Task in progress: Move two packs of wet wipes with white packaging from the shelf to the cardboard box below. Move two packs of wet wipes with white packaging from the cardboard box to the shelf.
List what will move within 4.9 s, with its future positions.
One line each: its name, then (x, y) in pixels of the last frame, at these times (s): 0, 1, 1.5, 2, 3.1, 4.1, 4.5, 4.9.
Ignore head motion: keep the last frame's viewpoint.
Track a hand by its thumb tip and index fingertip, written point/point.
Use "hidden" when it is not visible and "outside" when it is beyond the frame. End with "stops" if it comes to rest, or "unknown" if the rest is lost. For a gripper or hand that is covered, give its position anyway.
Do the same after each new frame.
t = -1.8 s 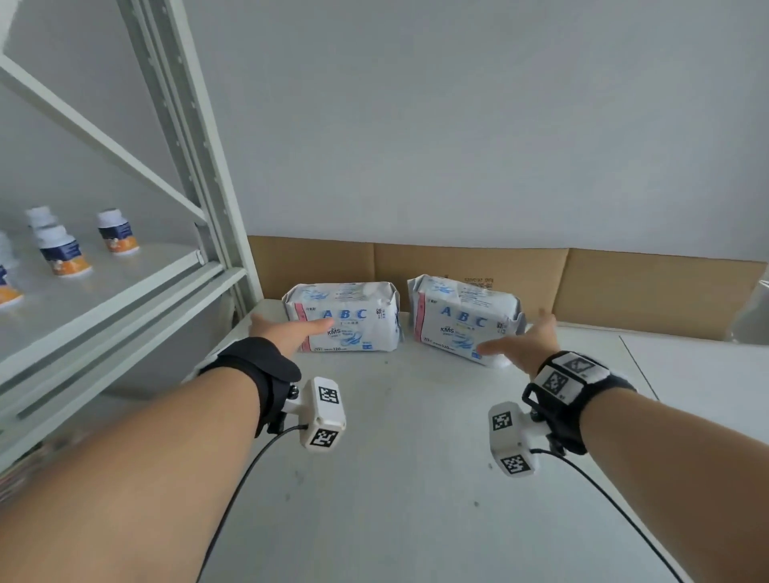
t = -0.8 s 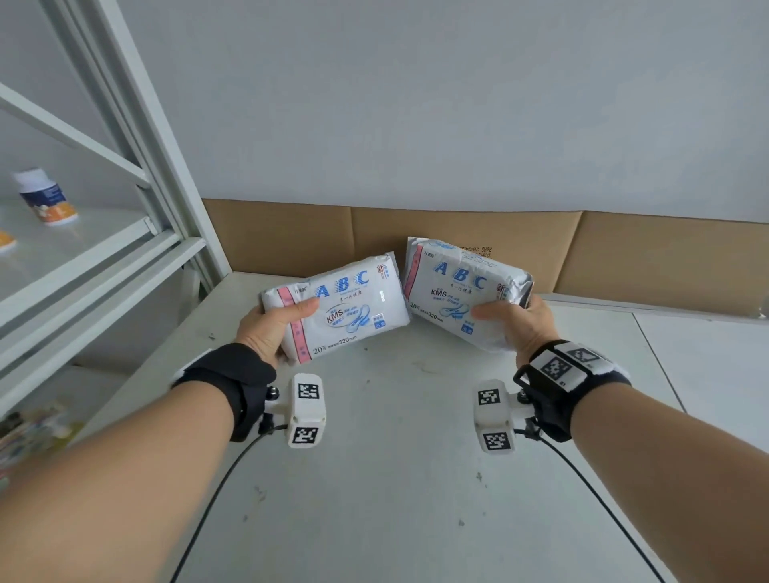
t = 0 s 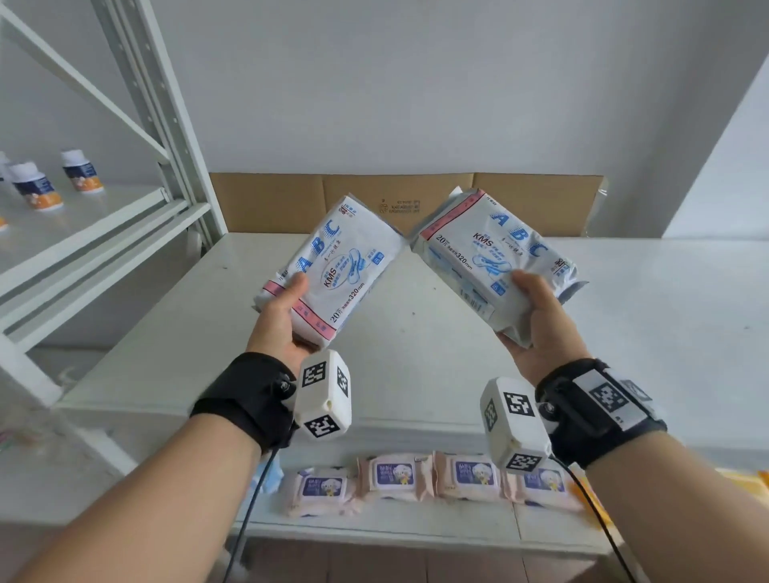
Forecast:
white ABC wipes pack: (332, 269) outside outside outside outside outside stops
white ABC wipes pack: (495, 261) outside outside outside outside outside stops
left hand: (307, 271)/(323, 273) outside outside outside outside outside outside/(637, 548) outside/(625, 528)
right hand: (504, 274)/(508, 279) outside outside outside outside outside outside outside

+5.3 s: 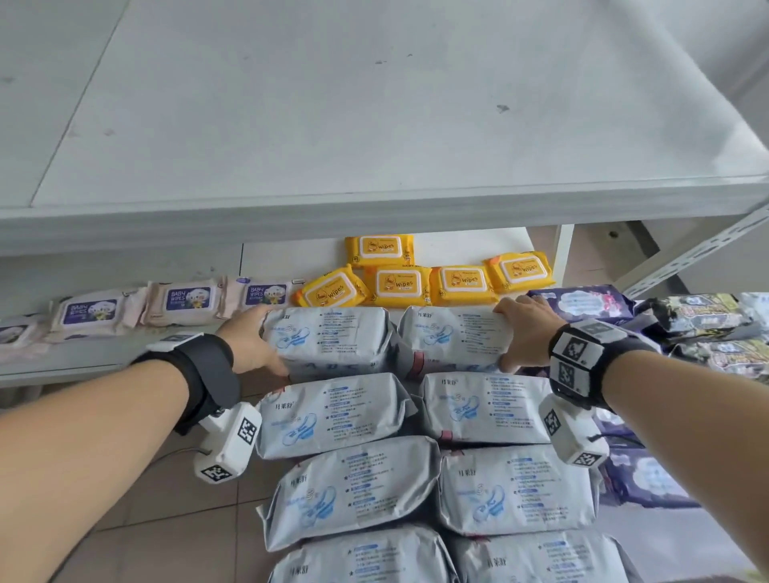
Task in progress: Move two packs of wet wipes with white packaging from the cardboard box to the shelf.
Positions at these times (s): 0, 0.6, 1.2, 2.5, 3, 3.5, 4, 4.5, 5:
white ABC wipes pack: (328, 340) (318, 329) (318, 324) outside outside outside outside outside outside
white ABC wipes pack: (454, 340) (450, 324) (444, 320) outside outside outside outside outside outside
left hand: (287, 379)/(280, 317) (289, 348)/(278, 312) (292, 340)/(291, 311) outside outside outside outside outside outside
right hand: (496, 370)/(494, 315) (478, 329)/(484, 297) (457, 322)/(468, 312) outside outside outside outside outside outside

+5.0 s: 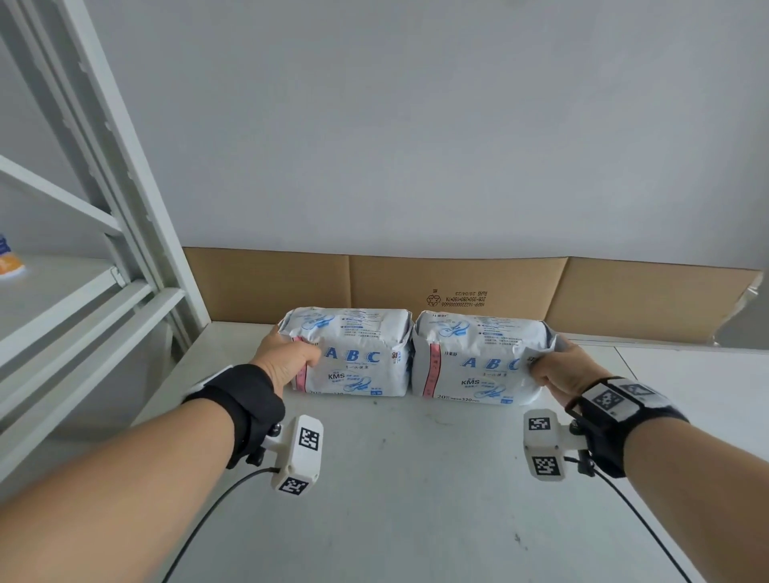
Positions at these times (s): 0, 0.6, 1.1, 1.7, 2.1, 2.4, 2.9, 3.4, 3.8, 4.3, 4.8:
left hand: (315, 363)/(317, 339) (319, 389)/(296, 370) (513, 560)/(461, 482) unknown
right hand: (539, 385)/(513, 345) (555, 427)/(566, 386) (692, 582)/(670, 502) unknown

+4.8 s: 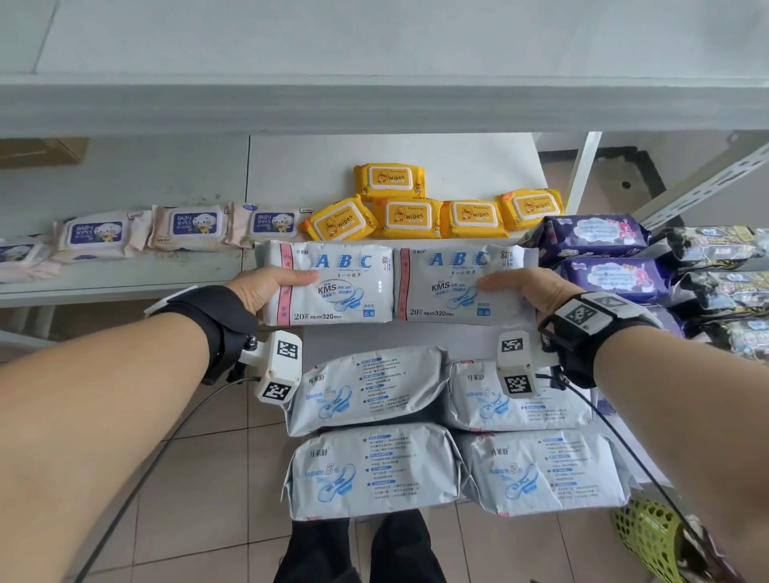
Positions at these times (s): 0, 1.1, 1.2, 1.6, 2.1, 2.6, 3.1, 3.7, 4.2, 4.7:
white ABC wipes pack: (328, 282) outside outside outside outside outside outside outside outside outside
white ABC wipes pack: (463, 285) (117, 130) outside hidden outside outside outside outside outside outside
left hand: (316, 284)/(319, 283) outside outside outside outside outside outside outside outside outside
right hand: (474, 292)/(479, 283) (252, 160)/(225, 121) outside/(70, 96) unknown

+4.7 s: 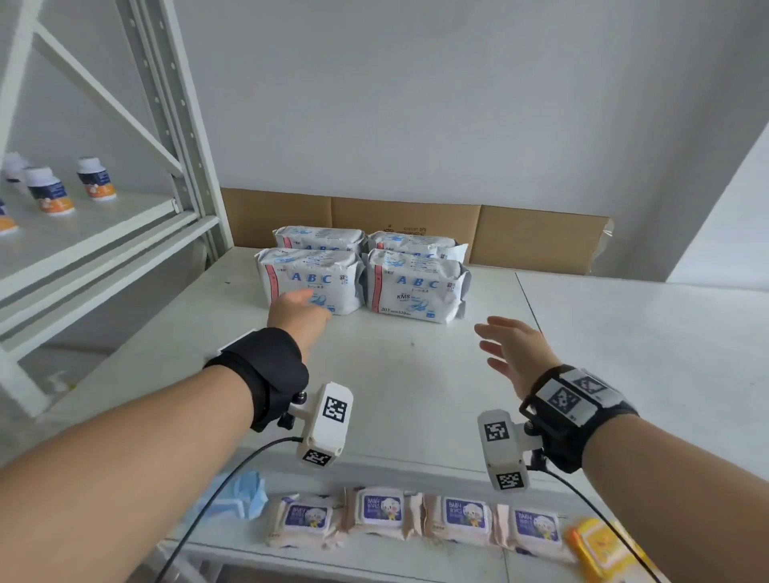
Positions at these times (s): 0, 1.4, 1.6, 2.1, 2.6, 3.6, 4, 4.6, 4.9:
left hand: (324, 314)/(309, 291) outside outside outside outside outside outside outside outside
right hand: (474, 330)/(481, 321) outside outside outside outside outside outside outside outside

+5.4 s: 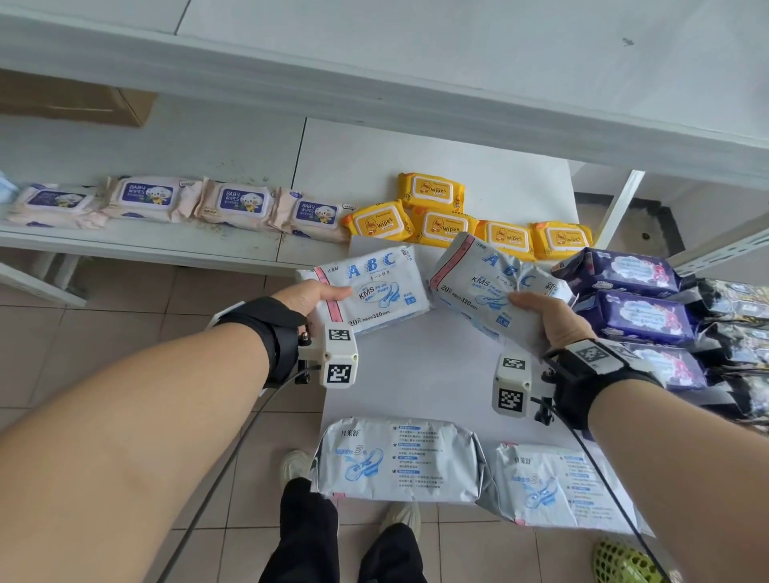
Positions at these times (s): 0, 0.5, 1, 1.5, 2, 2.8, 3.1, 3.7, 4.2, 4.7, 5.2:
white ABC wipes pack: (371, 290) (330, 266) (40, 179) outside outside outside outside outside outside stops
white ABC wipes pack: (496, 290) (497, 242) (334, 155) outside outside outside outside outside outside stops
left hand: (355, 298)/(355, 298) (321, 263)/(324, 278) (7, 163)/(65, 169) outside outside outside outside outside outside outside outside
right hand: (501, 298)/(514, 301) (515, 258)/(497, 252) (388, 201)/(355, 158) outside outside outside outside outside outside outside (52, 2)/outside

